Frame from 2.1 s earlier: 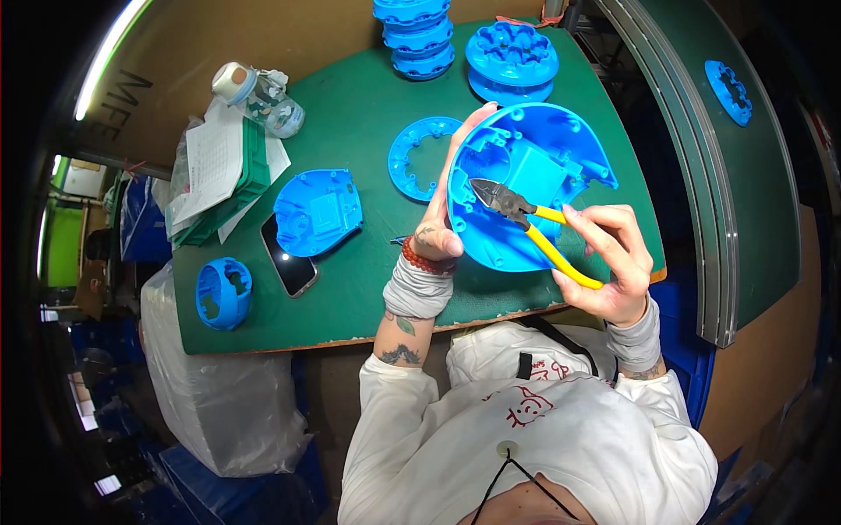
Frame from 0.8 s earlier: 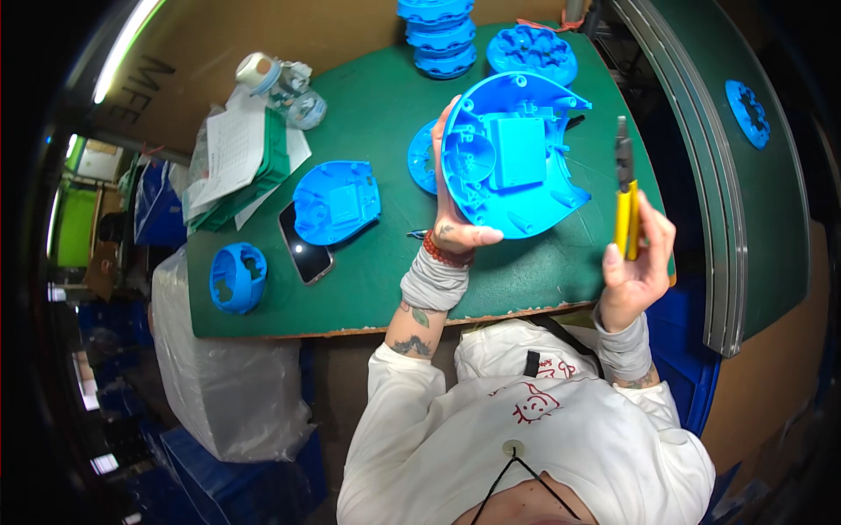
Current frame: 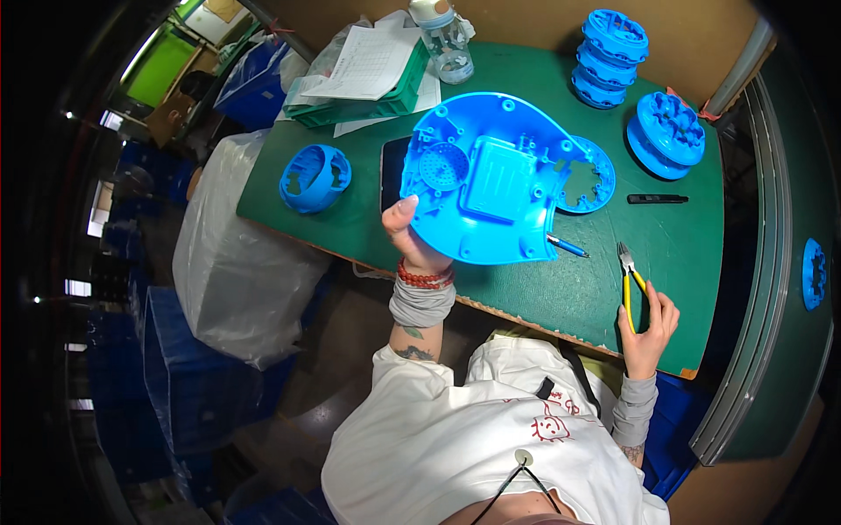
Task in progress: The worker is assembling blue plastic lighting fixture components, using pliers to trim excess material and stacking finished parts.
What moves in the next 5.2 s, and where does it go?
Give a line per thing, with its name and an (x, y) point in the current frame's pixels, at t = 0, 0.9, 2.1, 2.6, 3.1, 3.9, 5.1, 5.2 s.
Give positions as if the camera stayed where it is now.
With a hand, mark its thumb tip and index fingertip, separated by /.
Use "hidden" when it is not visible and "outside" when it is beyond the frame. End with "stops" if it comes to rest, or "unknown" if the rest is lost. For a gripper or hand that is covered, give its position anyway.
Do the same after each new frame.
yellow-handled cutting pliers: (631, 273) (678, 282) stops
blue plastic bowl-shaped housing: (489, 179) (438, 147) (458, 149) stops
domed blue plastic ring: (815, 274) (815, 274) (583, 130) (553, 141) (552, 146) (532, 142) stops
black utility knife: (657, 199) (657, 199) (665, 197) (682, 188) (656, 225) (636, 232) stops
left hand: (387, 201)/(430, 155) (389, 135)/(400, 116) (528, 112)/(597, 85) (492, 138)/(568, 80) (509, 146)/(579, 87) (588, 159)/(586, 82) unknown
right hand: (627, 311)/(650, 283) (744, 263)/(772, 251) (641, 215)/(655, 210) (694, 192)/(671, 180) (650, 229)/(648, 209) (623, 231)/(628, 219) stops

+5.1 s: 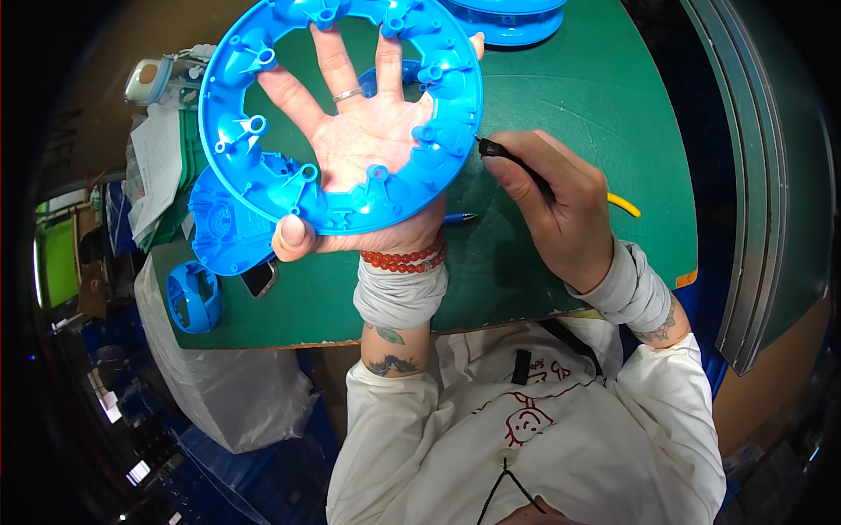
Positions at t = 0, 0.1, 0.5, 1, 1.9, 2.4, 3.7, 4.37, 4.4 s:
domed blue plastic ring: (329, 112) (330, 112) hidden hidden (364, 99) (363, 100) outside (501, 43) (483, 55)
flat blue plastic ring: (407, 74) (407, 74) (407, 74) (407, 74) (407, 74) (407, 74) (285, 100) (415, 77) (408, 78)
black utility knife: (518, 164) (513, 167) (518, 170) (505, 158) (495, 154) (493, 154) (579, 134) stops
right hand: (487, 168)/(496, 150) (482, 171)/(491, 150) (487, 175)/(494, 159) (503, 156)/(508, 160) (499, 155)/(515, 165) (499, 151)/(509, 170) (407, 63)/(429, 34) (461, 193)/outside (465, 188)/outside

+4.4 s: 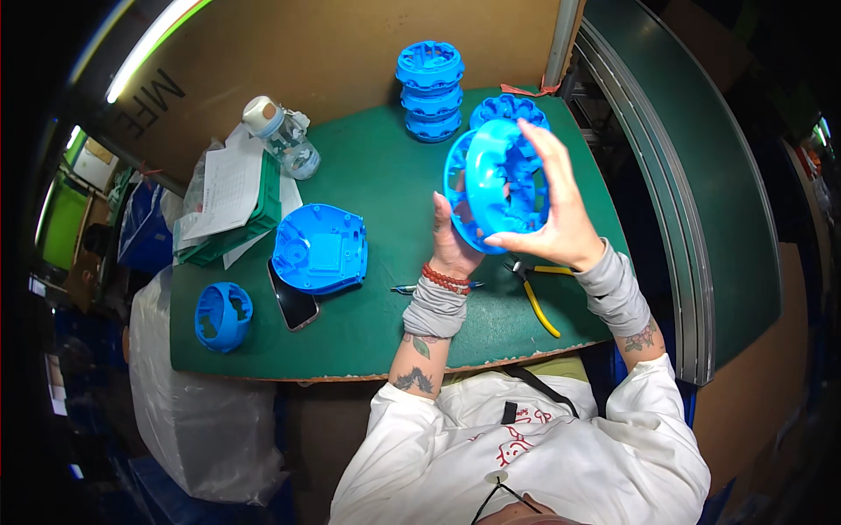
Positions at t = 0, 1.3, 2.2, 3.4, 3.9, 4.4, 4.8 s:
domed blue plastic ring: (507, 181) (546, 202) (516, 102) (514, 103) (514, 104) (514, 104) (510, 92)
flat blue plastic ring: (459, 190) (483, 191) (507, 131) (505, 135) stops
left hand: (426, 195)/(477, 154) (419, 207)/(465, 149) (465, 106)/(468, 119) (458, 119)/(452, 122) (462, 116)/(459, 124) (461, 119)/(462, 124) (449, 123)/(449, 150)
right hand: (492, 240)/(526, 127) (550, 185)/(541, 156) (544, 88)/(539, 96) (558, 85)/(549, 101) (555, 102)/(540, 117) (553, 105)/(542, 118) (553, 123)/(551, 142)

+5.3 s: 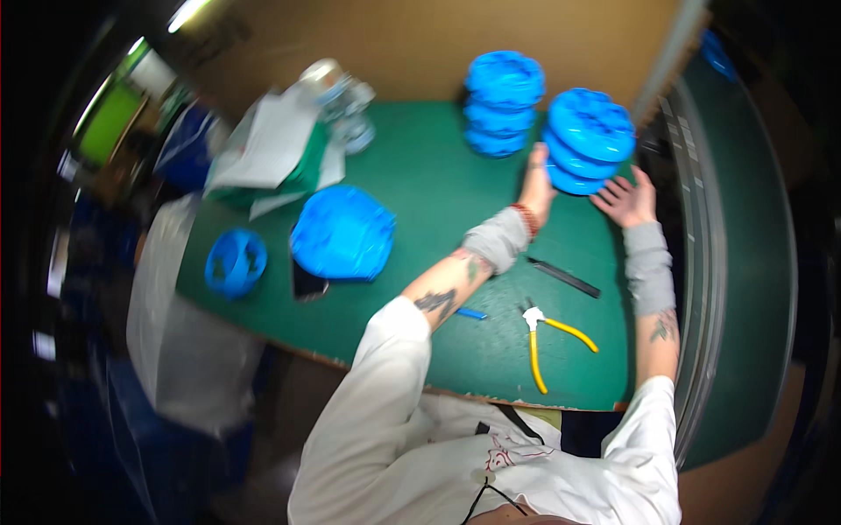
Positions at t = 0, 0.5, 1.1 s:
blue plastic bowl-shaped housing: (342, 231) (342, 228) (385, 159)
blue plastic bowl-shaped housing: (345, 272) (346, 272) (403, 198)
left hand: (540, 141)/(537, 144) (352, 275)/(292, 268) (369, 188)/(348, 170)
right hand: (632, 164)/(616, 178) (618, 199)/(609, 202) (616, 219)/(610, 213)

